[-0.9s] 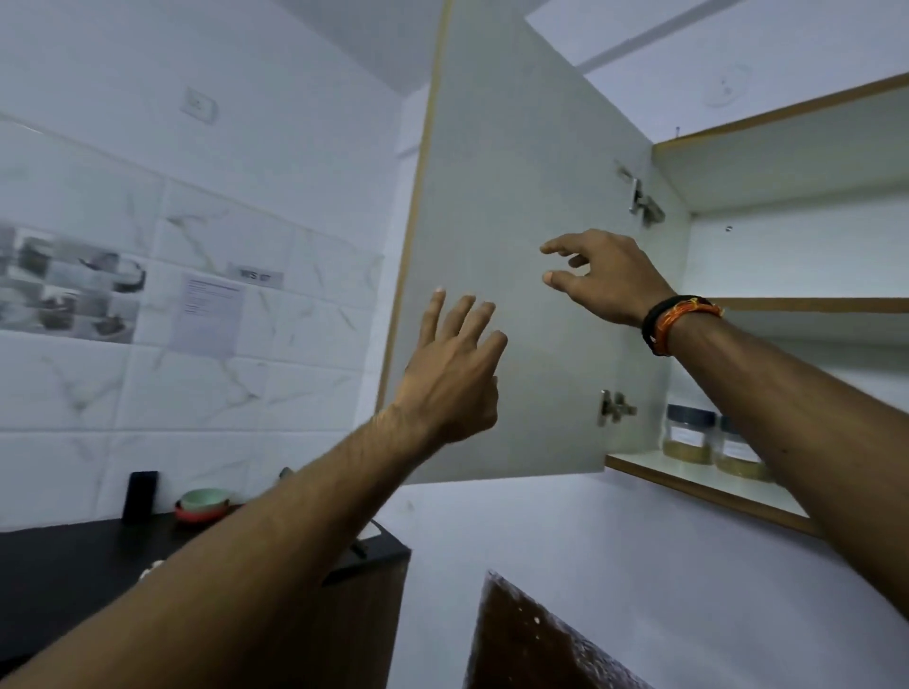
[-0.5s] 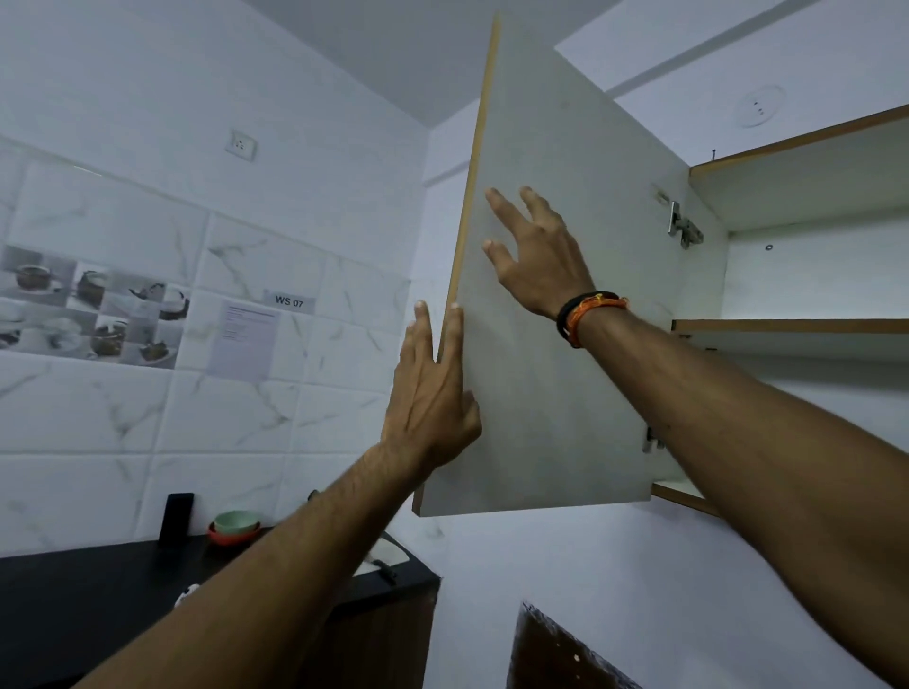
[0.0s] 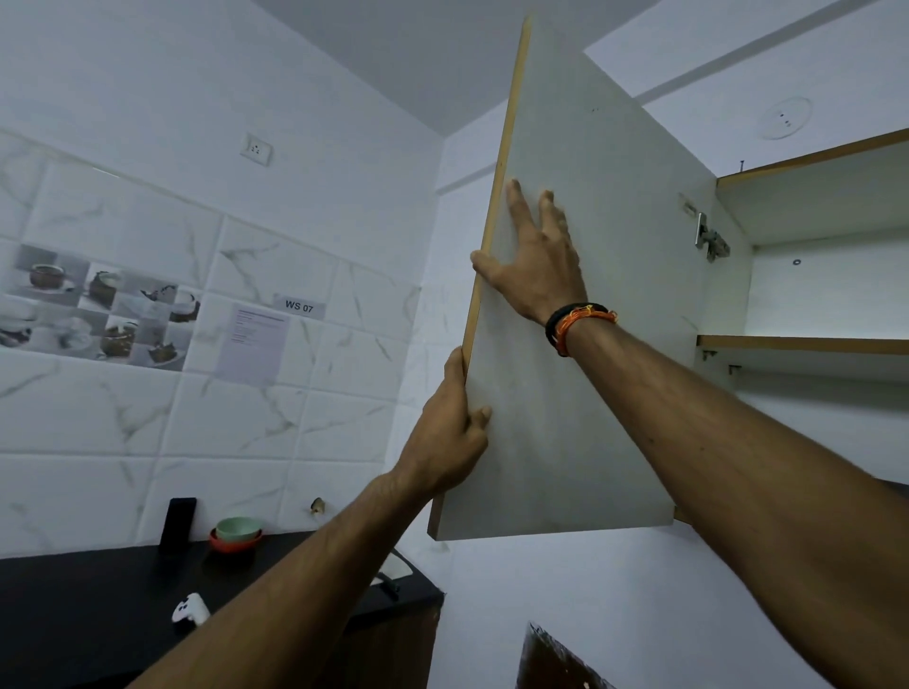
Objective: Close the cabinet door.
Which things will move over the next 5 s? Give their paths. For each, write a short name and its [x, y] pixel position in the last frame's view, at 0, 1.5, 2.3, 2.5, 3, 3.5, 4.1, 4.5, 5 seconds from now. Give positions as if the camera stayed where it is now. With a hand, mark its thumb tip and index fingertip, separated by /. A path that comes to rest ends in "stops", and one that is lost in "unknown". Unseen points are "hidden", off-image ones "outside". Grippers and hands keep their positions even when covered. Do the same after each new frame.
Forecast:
wooden cabinet door: [589, 313] [892, 345] [871, 355] [862, 353] [847, 357] [841, 366] stops
left hand: [490, 403]/[478, 347] outside outside outside outside outside unknown
right hand: [475, 252]/[517, 178] outside outside outside outside outside unknown

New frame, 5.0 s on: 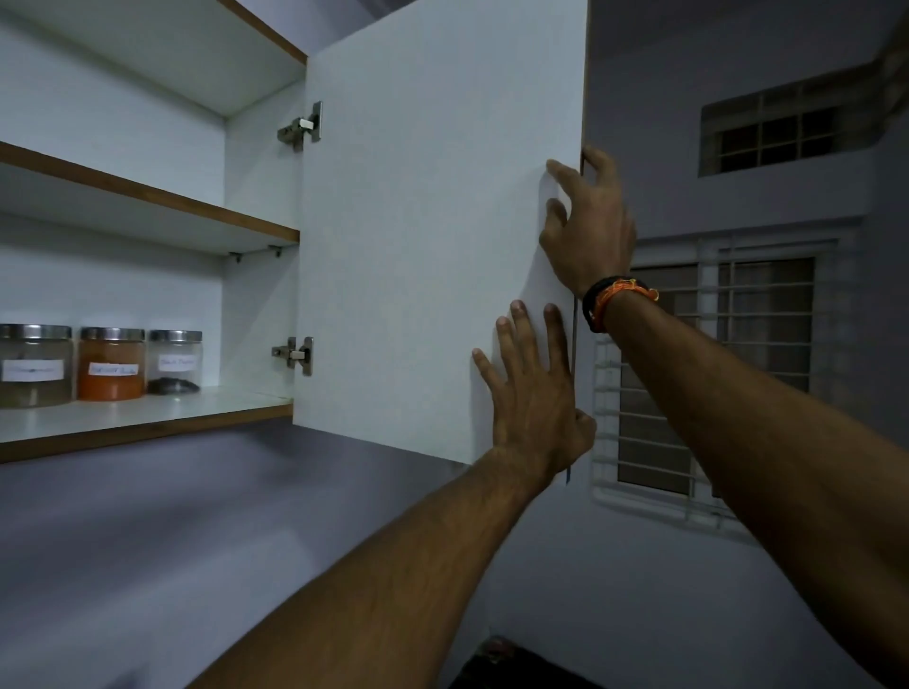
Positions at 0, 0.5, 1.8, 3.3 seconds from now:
wooden cabinet door: [440, 227] [409, 211] [204, 188] [196, 218]
left hand: [593, 410]/[548, 307] [528, 426]/[475, 290] outside outside
right hand: [556, 202]/[559, 157] [492, 145]/[499, 85] outside outside

